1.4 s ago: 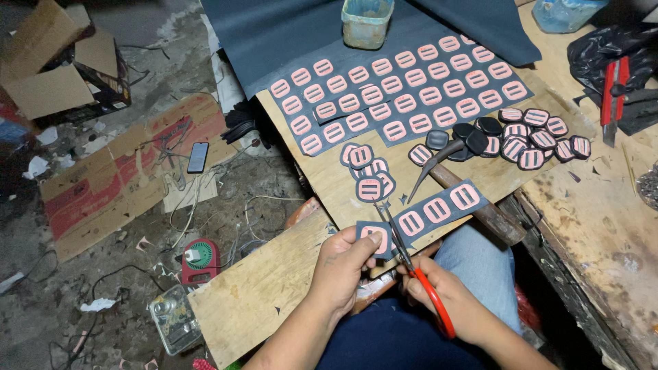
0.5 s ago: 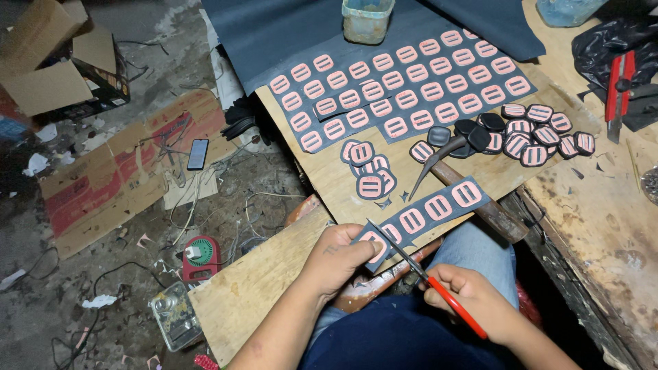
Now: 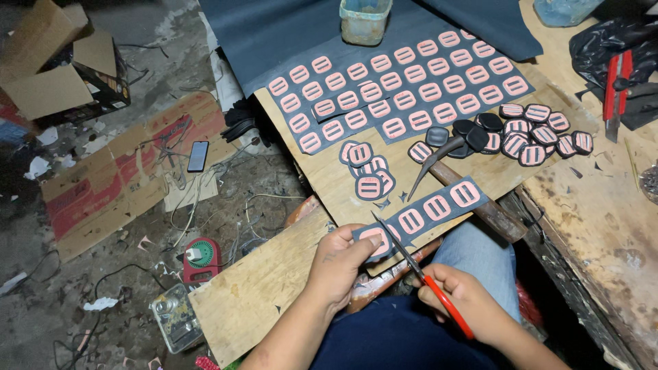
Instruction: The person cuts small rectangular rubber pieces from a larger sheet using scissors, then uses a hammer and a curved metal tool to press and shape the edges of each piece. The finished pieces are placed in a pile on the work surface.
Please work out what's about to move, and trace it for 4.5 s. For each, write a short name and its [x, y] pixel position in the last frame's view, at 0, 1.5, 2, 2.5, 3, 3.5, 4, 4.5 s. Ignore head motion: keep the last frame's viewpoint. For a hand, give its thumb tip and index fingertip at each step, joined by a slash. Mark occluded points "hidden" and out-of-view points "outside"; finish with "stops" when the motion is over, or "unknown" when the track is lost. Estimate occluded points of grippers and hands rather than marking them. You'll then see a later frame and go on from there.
red-handled scissors: [419, 273] [416, 276] [415, 273] [422, 275] [421, 274] [414, 272] [422, 278] [428, 284]
cut rubber piece with pink buckle: [373, 242] [374, 251] [376, 251] [368, 251] [366, 238] [377, 247] [371, 255] [372, 261]
left hand: [376, 239]/[383, 234] [381, 253]/[386, 243] [383, 251]/[387, 242] [374, 254]/[383, 250] [372, 236]/[380, 232] [382, 247]/[389, 242] [376, 254]/[384, 248] [378, 261]/[387, 256]
right hand: [417, 293]/[416, 291] [415, 298]/[408, 288] [414, 292]/[407, 283] [427, 299]/[433, 300] [421, 293]/[421, 296] [411, 288]/[403, 282] [425, 300]/[422, 299] [434, 304]/[432, 306]

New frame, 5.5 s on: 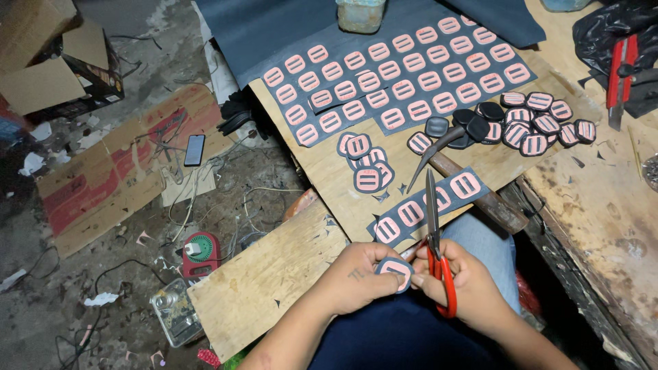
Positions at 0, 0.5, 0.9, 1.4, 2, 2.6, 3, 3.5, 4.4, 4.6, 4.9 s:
red-handled scissors: [435, 247] [450, 239] [437, 249] [416, 276] [446, 245] [452, 228] [464, 226] [467, 227] [410, 269] stops
gray rubber strip with pink buckles: [426, 207] [426, 207] [426, 207] [426, 207] [426, 206] [426, 212] [423, 210] [425, 211] [394, 206] [399, 210] [398, 210]
cut rubber piece with pink buckle: [394, 273] [395, 270] [386, 161] stops
left hand: [403, 282]/[404, 276] [399, 282]/[400, 273] [381, 194]/[369, 176] [284, 193]/[281, 182] [392, 250]/[389, 220] [401, 265]/[397, 250] [403, 268]/[395, 233] [371, 247]/[368, 235] [362, 225]/[361, 221] [365, 231]/[363, 225] [365, 230]/[363, 225]
right hand: [418, 280]/[418, 256] [441, 264]/[446, 242] [431, 272]/[422, 263] [424, 307]/[412, 294] [430, 271]/[433, 252] [422, 252]/[421, 238] [425, 251]/[435, 230] [425, 252]/[440, 234] [412, 282]/[409, 292] [406, 282]/[405, 288] [409, 284]/[410, 290]

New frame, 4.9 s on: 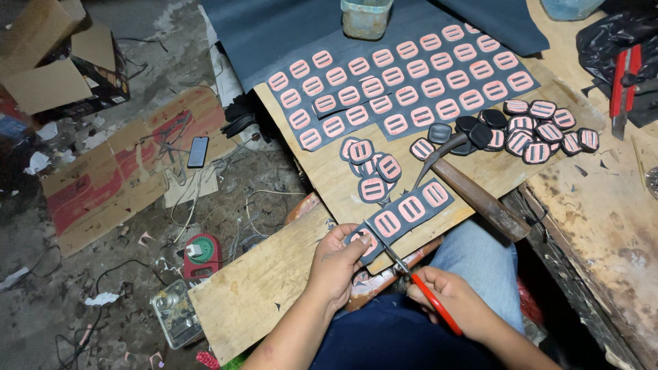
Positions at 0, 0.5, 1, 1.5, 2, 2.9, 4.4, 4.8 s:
red-handled scissors: [408, 271] [412, 273] [410, 268] [405, 268] [416, 276] [415, 274] [442, 245] [420, 266]
gray rubber strip with pink buckles: [400, 216] [409, 208] stops
cut rubber piece with pink buckle: hidden [365, 242] [363, 245] [373, 251] [367, 255] [375, 255] [388, 269] [362, 245]
left hand: [367, 236]/[365, 230] [370, 236]/[368, 229] [372, 241]/[372, 233] [380, 247]/[384, 242] [377, 253]/[385, 251] [386, 264]/[387, 249] [390, 278]/[392, 272] [365, 248]/[369, 238]
right hand: [410, 290]/[411, 296] [414, 290]/[419, 298] [413, 285]/[403, 285] [407, 283]/[397, 280] [422, 295]/[417, 296] [415, 296]/[410, 287] [419, 273]/[425, 249] [418, 293]/[418, 278]

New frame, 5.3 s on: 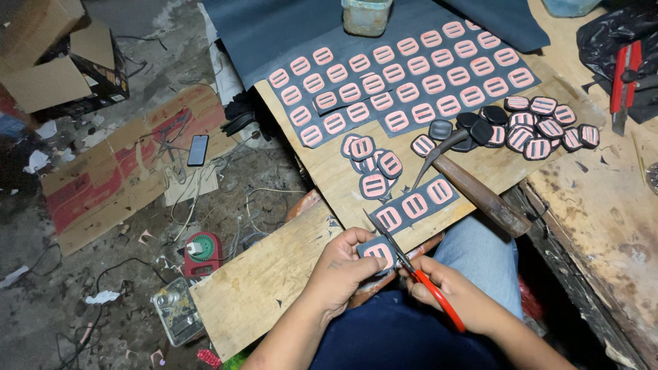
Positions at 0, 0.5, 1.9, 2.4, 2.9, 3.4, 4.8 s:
red-handled scissors: [410, 268] [411, 265] [412, 269] [415, 271] [412, 268] [423, 276] [436, 265]
cut rubber piece with pink buckle: [377, 255] [377, 249] [373, 246] [369, 243] [377, 250] [370, 256] [390, 187]
left hand: [382, 260]/[381, 244] [380, 253]/[386, 241] [377, 245]/[386, 242] [373, 239]/[378, 234] [379, 246]/[387, 242] [374, 257]/[383, 252] [397, 235]/[381, 209]
right hand: [410, 288]/[402, 279] [408, 287]/[408, 281] [412, 288]/[403, 277] [416, 293]/[411, 286] [413, 287]/[403, 278] [428, 301]/[429, 296] [458, 281]/[424, 288]

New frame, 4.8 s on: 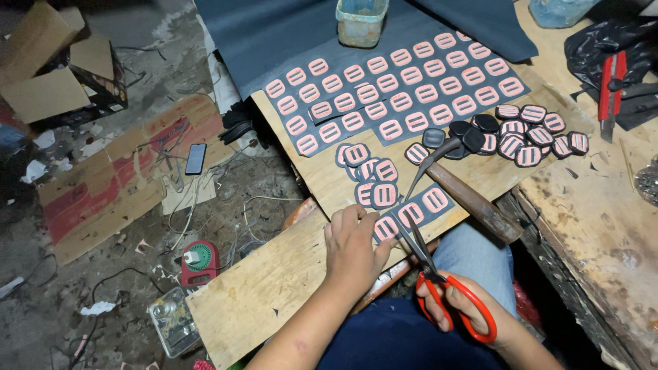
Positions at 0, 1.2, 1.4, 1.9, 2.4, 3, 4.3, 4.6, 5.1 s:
red-handled scissors: [432, 272] [415, 273] [416, 274] [407, 290] [412, 269] [415, 273] [417, 277] [421, 280] [412, 280]
gray rubber strip with pink buckles: [410, 215] [395, 222] [394, 222] [404, 216] stops
cut rubber piece with pink buckle: hidden hidden hidden [365, 234] [375, 247] [373, 250] [369, 253] stops
left hand: [392, 243]/[376, 216] [372, 237]/[373, 230] [370, 239]/[372, 231] [367, 229]/[365, 232] [378, 244]/[385, 247] [377, 247]/[384, 252] [374, 259]/[384, 250] stops
right hand: [454, 288]/[420, 295] [414, 287]/[417, 297] [415, 289]/[419, 300] [412, 318]/[434, 310] [412, 286]/[401, 280] [415, 292]/[406, 287] [420, 297]/[415, 295] [424, 304]/[424, 301] [411, 302]/[405, 295]

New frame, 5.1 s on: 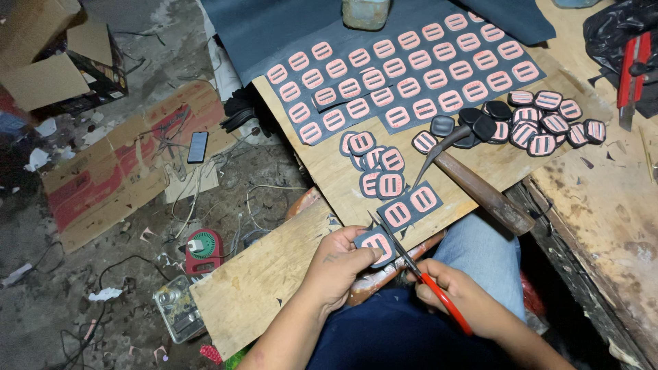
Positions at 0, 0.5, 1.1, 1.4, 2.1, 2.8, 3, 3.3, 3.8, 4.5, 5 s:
red-handled scissors: [416, 270] [419, 270] [419, 268] [423, 268] [412, 265] [444, 266] [444, 257] [442, 256] [426, 271] [422, 265] [411, 274]
gray rubber strip with pink buckles: [410, 207] [410, 207] [410, 207] [410, 207] [410, 207] [410, 207] [410, 207] [409, 207] [374, 207] [387, 220] [389, 224]
cut rubber piece with pink buckle: [375, 248] [374, 249] [376, 246] [374, 246] [378, 247] [378, 235] [375, 160] stops
left hand: [379, 252]/[387, 237] [374, 253]/[384, 239] [377, 250]/[389, 242] [373, 250]/[388, 242] [380, 245]/[388, 243] [381, 233]/[385, 224] [380, 186]/[368, 169] [400, 226]/[384, 211] [368, 218]/[367, 205] [381, 231]/[383, 218] [364, 225]/[364, 220]
right hand: [415, 292]/[409, 285] [423, 287]/[416, 291] [417, 285]/[409, 280] [425, 291]/[426, 290] [414, 284]/[405, 277] [444, 282]/[437, 284] [450, 273]/[437, 279] [458, 278]/[428, 274] [426, 293]/[420, 287] [422, 284]/[422, 286] [410, 295]/[425, 300]

